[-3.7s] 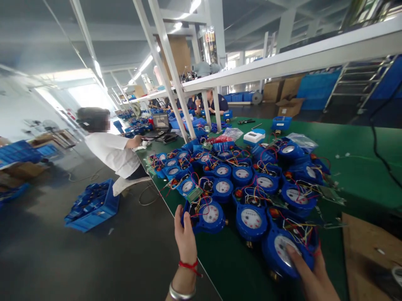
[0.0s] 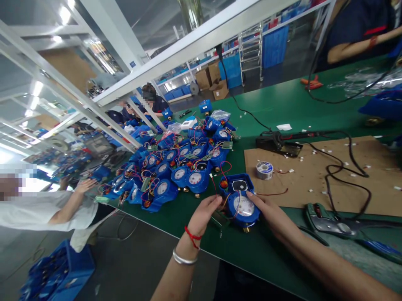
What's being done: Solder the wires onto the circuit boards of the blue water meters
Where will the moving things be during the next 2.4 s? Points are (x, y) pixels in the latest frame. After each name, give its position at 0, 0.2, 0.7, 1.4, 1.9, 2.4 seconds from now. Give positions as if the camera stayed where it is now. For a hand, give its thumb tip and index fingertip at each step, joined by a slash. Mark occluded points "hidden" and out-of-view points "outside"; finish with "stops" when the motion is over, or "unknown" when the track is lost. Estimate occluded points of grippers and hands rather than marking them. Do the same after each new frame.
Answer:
blue water meter: (242, 203) (242, 202) (241, 203) (242, 198) (241, 190) (240, 201)
left hand: (223, 198)/(228, 200) (220, 195)/(221, 195) (208, 187)/(211, 187) (215, 189)/(215, 187) (246, 209)/(255, 208) (216, 183)/(216, 176)
right hand: (248, 192)/(241, 198) (247, 192)/(241, 199) (244, 193)/(241, 199) (258, 217)/(255, 209) (270, 206)/(260, 202) (278, 209)/(272, 201)

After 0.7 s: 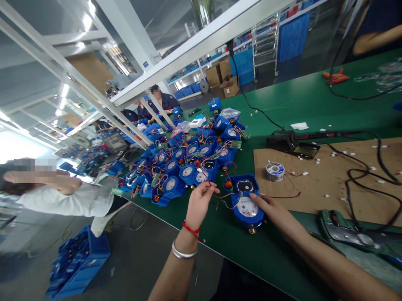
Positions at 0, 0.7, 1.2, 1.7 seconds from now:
blue water meter: (247, 204) (248, 199) (248, 191) (247, 201)
left hand: (214, 186)/(217, 186) (221, 188)/(221, 186) (252, 211)/(262, 210) (223, 182)/(223, 175)
right hand: (252, 194)/(248, 200) (266, 219)/(263, 210) (278, 209)/(268, 204) (287, 213)/(281, 204)

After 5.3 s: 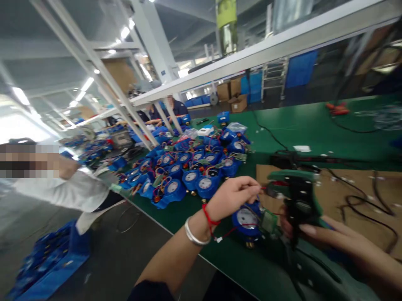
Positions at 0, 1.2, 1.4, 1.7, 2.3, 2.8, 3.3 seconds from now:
green and black wire stripper: hidden (302, 219) (302, 220) (305, 226) (320, 239) (333, 258) (354, 266)
left hand: (265, 189)/(265, 195) (265, 197)/(262, 206) (265, 197)/(262, 206) (268, 202)/(262, 210) (257, 196)/(257, 202) (239, 186)/(240, 184) (230, 207)/(230, 205)

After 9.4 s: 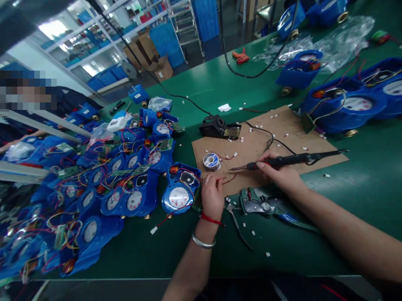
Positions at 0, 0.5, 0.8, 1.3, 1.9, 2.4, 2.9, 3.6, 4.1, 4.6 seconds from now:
black soldering iron: (276, 162) (273, 166) (273, 166) (275, 164) (275, 164) (274, 165) (273, 165) hidden hidden (267, 119)
right hand: (257, 164)/(259, 164) (251, 171)/(253, 170) (251, 171)/(253, 171) (255, 166)/(257, 167) (254, 166)/(256, 165) (254, 169)/(256, 168) (253, 169)/(255, 169) unknown

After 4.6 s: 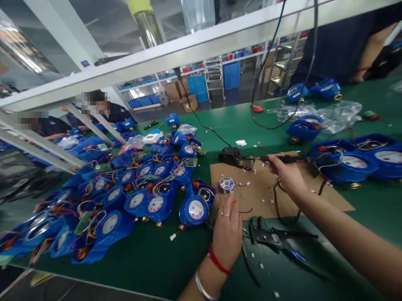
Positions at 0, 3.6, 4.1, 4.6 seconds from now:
black soldering iron: (280, 159) hidden (250, 154) (250, 154)

